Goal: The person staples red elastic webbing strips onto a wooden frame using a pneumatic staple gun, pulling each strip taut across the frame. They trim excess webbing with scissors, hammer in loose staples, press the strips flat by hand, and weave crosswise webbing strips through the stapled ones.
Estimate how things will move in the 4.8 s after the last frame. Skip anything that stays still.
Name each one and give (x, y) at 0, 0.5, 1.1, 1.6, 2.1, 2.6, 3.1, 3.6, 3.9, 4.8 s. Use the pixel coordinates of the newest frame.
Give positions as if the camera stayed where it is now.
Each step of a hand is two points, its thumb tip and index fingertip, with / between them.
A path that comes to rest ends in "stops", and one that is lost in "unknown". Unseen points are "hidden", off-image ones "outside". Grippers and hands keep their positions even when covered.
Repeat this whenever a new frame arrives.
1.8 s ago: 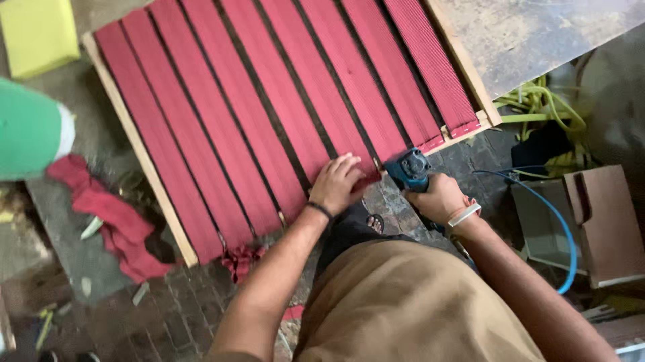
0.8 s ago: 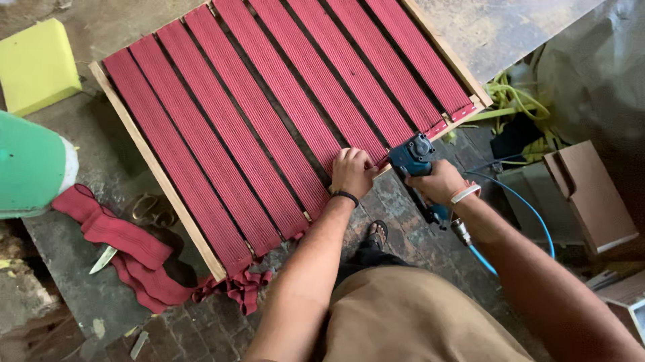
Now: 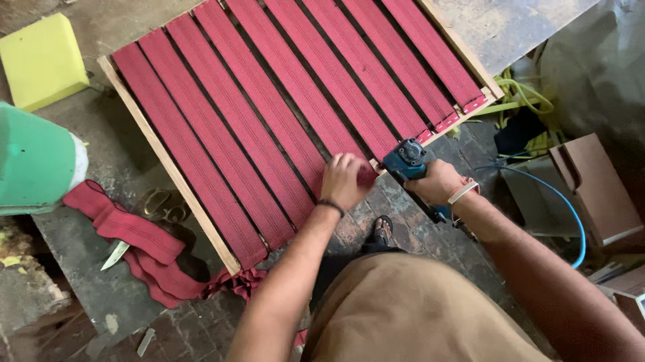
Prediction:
blue pneumatic staple gun: (416, 173) (405, 177) (390, 189) (376, 188) (378, 194) (359, 200) (351, 206) (349, 213) (339, 216) (327, 218)
left hand: (369, 182)/(363, 167) (358, 177)/(353, 175) (335, 174)/(346, 161) (327, 191)/(329, 182) (330, 196)/(323, 190) (305, 194)/(316, 186) (312, 219)/(306, 205) (306, 209)/(300, 204) (282, 208)/(288, 195) (272, 230)/(265, 229)
right hand: (405, 185)/(422, 191) (394, 189)/(405, 195) (381, 202)/(399, 206) (372, 202)/(385, 199) (367, 208)/(383, 214) (354, 214)/(372, 220) (346, 223)/(358, 221) (337, 227)/(353, 231) (330, 231)/(347, 231) (315, 230)/(331, 234)

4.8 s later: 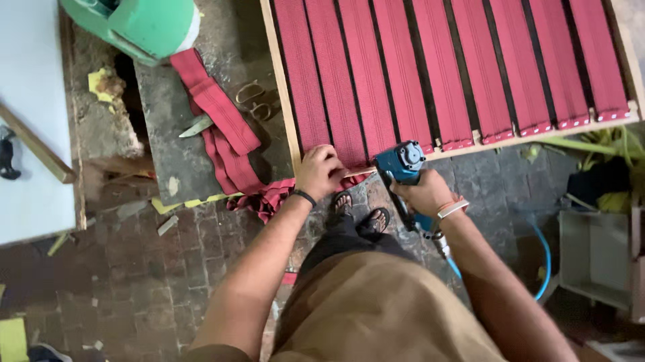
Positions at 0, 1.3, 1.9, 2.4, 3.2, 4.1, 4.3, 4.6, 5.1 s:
blue pneumatic staple gun: (408, 179) (371, 206) (359, 209) (346, 204) (403, 247) (536, 250) (563, 232) (617, 204) outside
left hand: (347, 171)/(341, 167) (328, 202)/(328, 185) (333, 179)/(334, 175) (319, 169)/(328, 164) (329, 178)/(333, 170) (449, 164)/(444, 119) (504, 150)/(502, 105) (564, 112)/(565, 66) (566, 93)/(563, 47)
right hand: (392, 186)/(405, 197) (361, 212)/(372, 224) (350, 212)/(363, 224) (338, 215)/(353, 224) (384, 249)/(390, 263) (503, 247)/(502, 255) (531, 233)/(529, 236) (588, 218)/(593, 205) outside

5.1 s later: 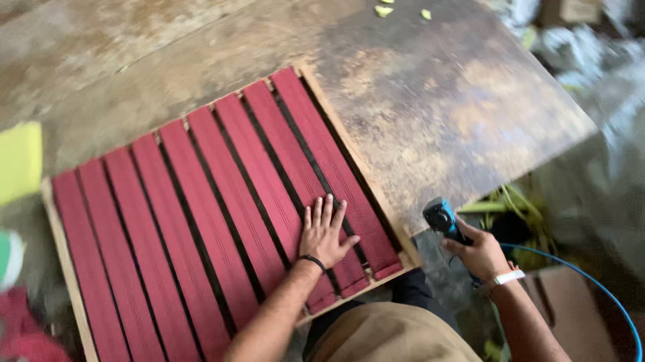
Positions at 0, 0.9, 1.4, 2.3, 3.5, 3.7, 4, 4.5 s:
blue pneumatic staple gun: (447, 226) (458, 124) stops
wooden frame with red webbing: (222, 231) (222, 231) (236, 207) (236, 205) (204, 189) (205, 177) (211, 174) (224, 170)
left hand: (357, 235)/(341, 198) (384, 235)/(344, 206) (397, 268)/(357, 227) outside/(305, 331) (246, 328)/(202, 321) (235, 316)/(190, 307) (233, 324)/(192, 309) (233, 315)/(231, 317)
right hand: (442, 241)/(451, 214) (363, 160)/(332, 146) (367, 182)/(349, 169) (357, 291)/(347, 266) (326, 281)/(325, 266) (319, 273)/(320, 269) (322, 274)/(318, 266) (347, 252)/(359, 240)

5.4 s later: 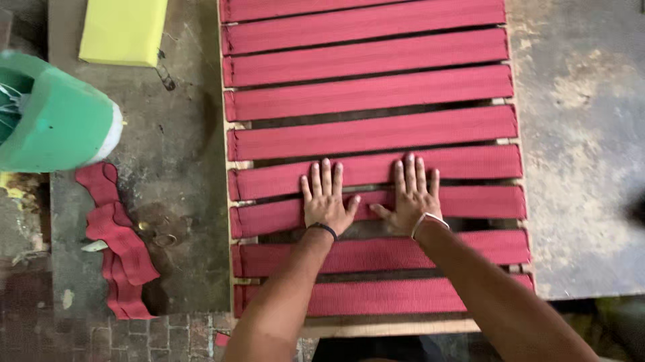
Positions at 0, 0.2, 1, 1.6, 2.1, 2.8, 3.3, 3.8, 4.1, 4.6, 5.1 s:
left hand: (358, 197)/(337, 163) (357, 196)/(336, 162) (359, 215)/(336, 183) (369, 221)/(354, 186) (363, 226)/(352, 196) (370, 228)/(353, 191) (376, 259)/(354, 221) (374, 260)/(354, 223) (372, 259)/(352, 223) (374, 260)/(354, 221) (367, 215)/(360, 182)
right hand: (371, 206)/(402, 161) (370, 205)/(400, 161) (385, 221)/(404, 179) (371, 230)/(391, 186) (367, 234)/(386, 193) (375, 238)/(393, 191) (383, 261)/(404, 218) (379, 266)/(401, 220) (378, 263)/(399, 220) (385, 265)/(403, 218) (393, 248)/(412, 206)

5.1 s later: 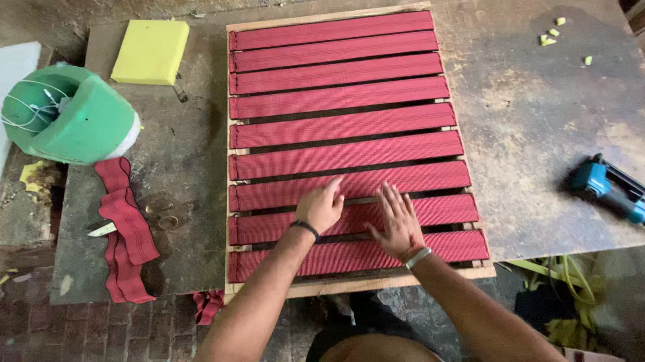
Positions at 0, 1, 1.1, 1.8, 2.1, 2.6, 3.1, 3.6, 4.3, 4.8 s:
left hand: (344, 199)/(338, 173) (341, 171)/(327, 146) (341, 170)/(327, 145) (341, 161)/(326, 136) (340, 172)/(321, 147) (341, 180)/(322, 154) (341, 182)/(322, 157) (340, 192)/(326, 164) (342, 209)/(326, 182) (341, 210)/(325, 182)
right hand: (368, 226)/(380, 187) (342, 180)/(355, 142) (342, 180)/(355, 142) (342, 170)/(358, 133) (347, 177)/(362, 147) (344, 185)/(361, 151) (343, 190)/(361, 155) (350, 196)/(363, 164) (350, 214)/(366, 179) (346, 219)/(364, 180)

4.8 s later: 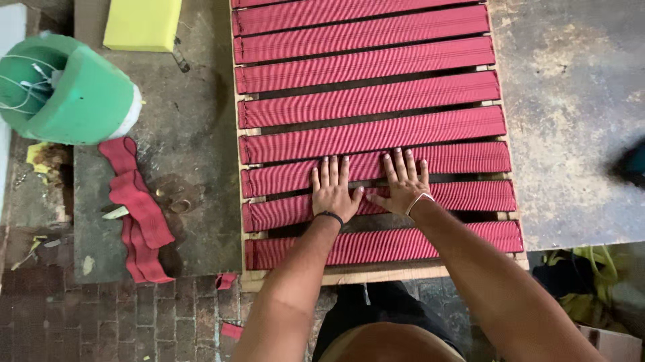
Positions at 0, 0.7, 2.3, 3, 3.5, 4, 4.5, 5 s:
wooden frame with red webbing: (370, 106) (370, 106) (370, 106) (370, 106) (370, 106) (370, 106) (371, 92) (337, 111)
left hand: (361, 188)/(344, 157) (367, 212)/(347, 178) (354, 225)/(340, 193) (338, 228)/(325, 199) (334, 228)/(322, 200) (333, 227)/(321, 199) (326, 226)/(317, 204) (174, 236)/(142, 233)
right hand: (367, 198)/(387, 154) (381, 216)/(399, 178) (384, 231)/(401, 194) outside unknown

